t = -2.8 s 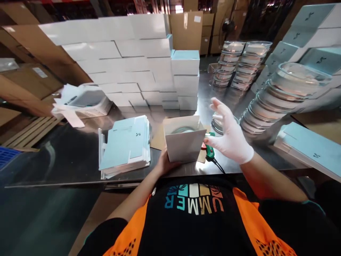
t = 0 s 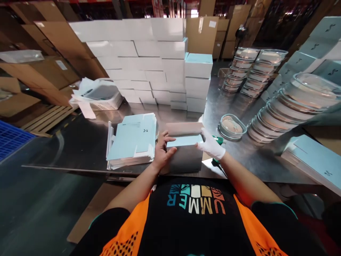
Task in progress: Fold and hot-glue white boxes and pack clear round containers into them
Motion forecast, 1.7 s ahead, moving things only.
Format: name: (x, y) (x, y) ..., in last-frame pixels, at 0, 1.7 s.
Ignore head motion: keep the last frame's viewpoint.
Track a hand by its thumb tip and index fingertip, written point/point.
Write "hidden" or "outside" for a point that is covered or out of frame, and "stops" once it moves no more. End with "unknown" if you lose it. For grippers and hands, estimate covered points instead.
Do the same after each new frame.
white and light blue box: (184, 149) (199, 49)
right hand: (190, 143)/(189, 130) (219, 119)/(216, 115)

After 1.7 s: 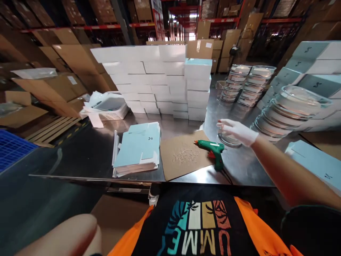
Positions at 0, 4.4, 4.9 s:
white and light blue box: (139, 145) (191, 149) (185, 149)
right hand: (218, 127)/(215, 123) (206, 139)/(200, 127) (191, 157)/(187, 136)

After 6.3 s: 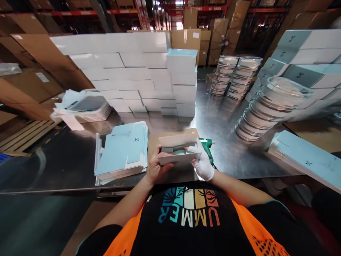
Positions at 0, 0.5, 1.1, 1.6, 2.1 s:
green hot glue gun: (207, 147) (202, 145) (200, 146) (211, 134) (207, 160)
left hand: (173, 164)/(169, 154) (167, 154)/(161, 145) (174, 149)/(169, 140) (172, 147)/(167, 140) (167, 145)/(166, 140)
right hand: (187, 157)/(182, 147) (201, 152)/(206, 143) (198, 153)/(199, 152) (203, 142)/(203, 147) unknown

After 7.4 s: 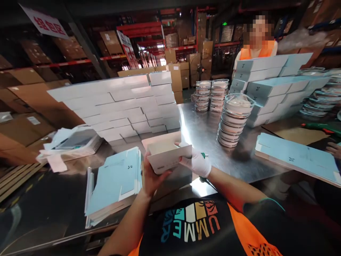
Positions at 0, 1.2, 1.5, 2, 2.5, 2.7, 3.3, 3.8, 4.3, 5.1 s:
green hot glue gun: (203, 156) (210, 137) (203, 142) (194, 149) (194, 164) stops
white and light blue box: (168, 154) (161, 164) (168, 161) (164, 166) (172, 170) (174, 173) (158, 152) (147, 143) (169, 127) (205, 100)
clear round container: (204, 85) (204, 85) (204, 85) (204, 85) (204, 85) (204, 85) (203, 107) (213, 111) (211, 99) (231, 102)
left hand: (172, 170)/(155, 150) (148, 158)/(148, 153) (163, 161)/(159, 154) (153, 160)/(152, 154) (160, 161)/(161, 156) (162, 162)/(156, 153) (143, 161)/(128, 142) (139, 165)/(127, 161) unknown
right hand: (176, 159)/(173, 143) (201, 151)/(200, 144) unknown

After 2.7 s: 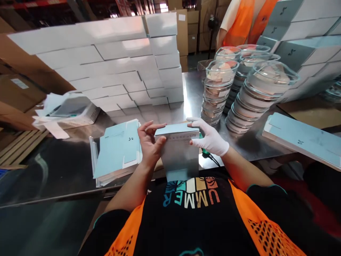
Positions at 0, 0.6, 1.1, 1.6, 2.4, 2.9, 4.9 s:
green hot glue gun: (205, 150) (205, 150) (205, 150) (205, 150) (205, 150) (205, 150) (190, 146)
white and light blue box: (179, 149) (158, 128) (146, 117) (171, 100) (221, 65) (171, 126) (182, 140)
clear round container: (221, 73) (221, 71) (232, 78) (233, 59) (261, 64) (212, 111) hidden
left hand: (165, 137)/(159, 127) (144, 135)/(125, 113) (141, 139)/(129, 133) unknown
right hand: (185, 142)/(185, 126) (213, 79)/(208, 65) (214, 80)/(223, 79) (241, 62)/(236, 69) (244, 70)/(241, 73) (212, 91)/(215, 98) (182, 159)/(186, 158)

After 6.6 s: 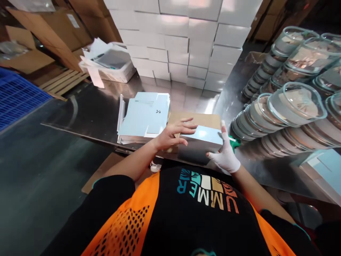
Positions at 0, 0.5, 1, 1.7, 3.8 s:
green hot glue gun: (234, 143) (234, 143) (234, 143) (234, 143) (238, 136)
white and light blue box: (200, 144) (202, 102) (173, 89) stops
white and light blue box: (145, 115) (138, 115) (132, 124) (138, 103) (205, 133)
left hand: (187, 140)/(194, 125) (167, 122)/(170, 118) (155, 118)/(153, 109) (132, 102)/(128, 102) (207, 132)/(200, 119)
right hand: (203, 152)/(207, 134) (199, 108)/(206, 107) unknown

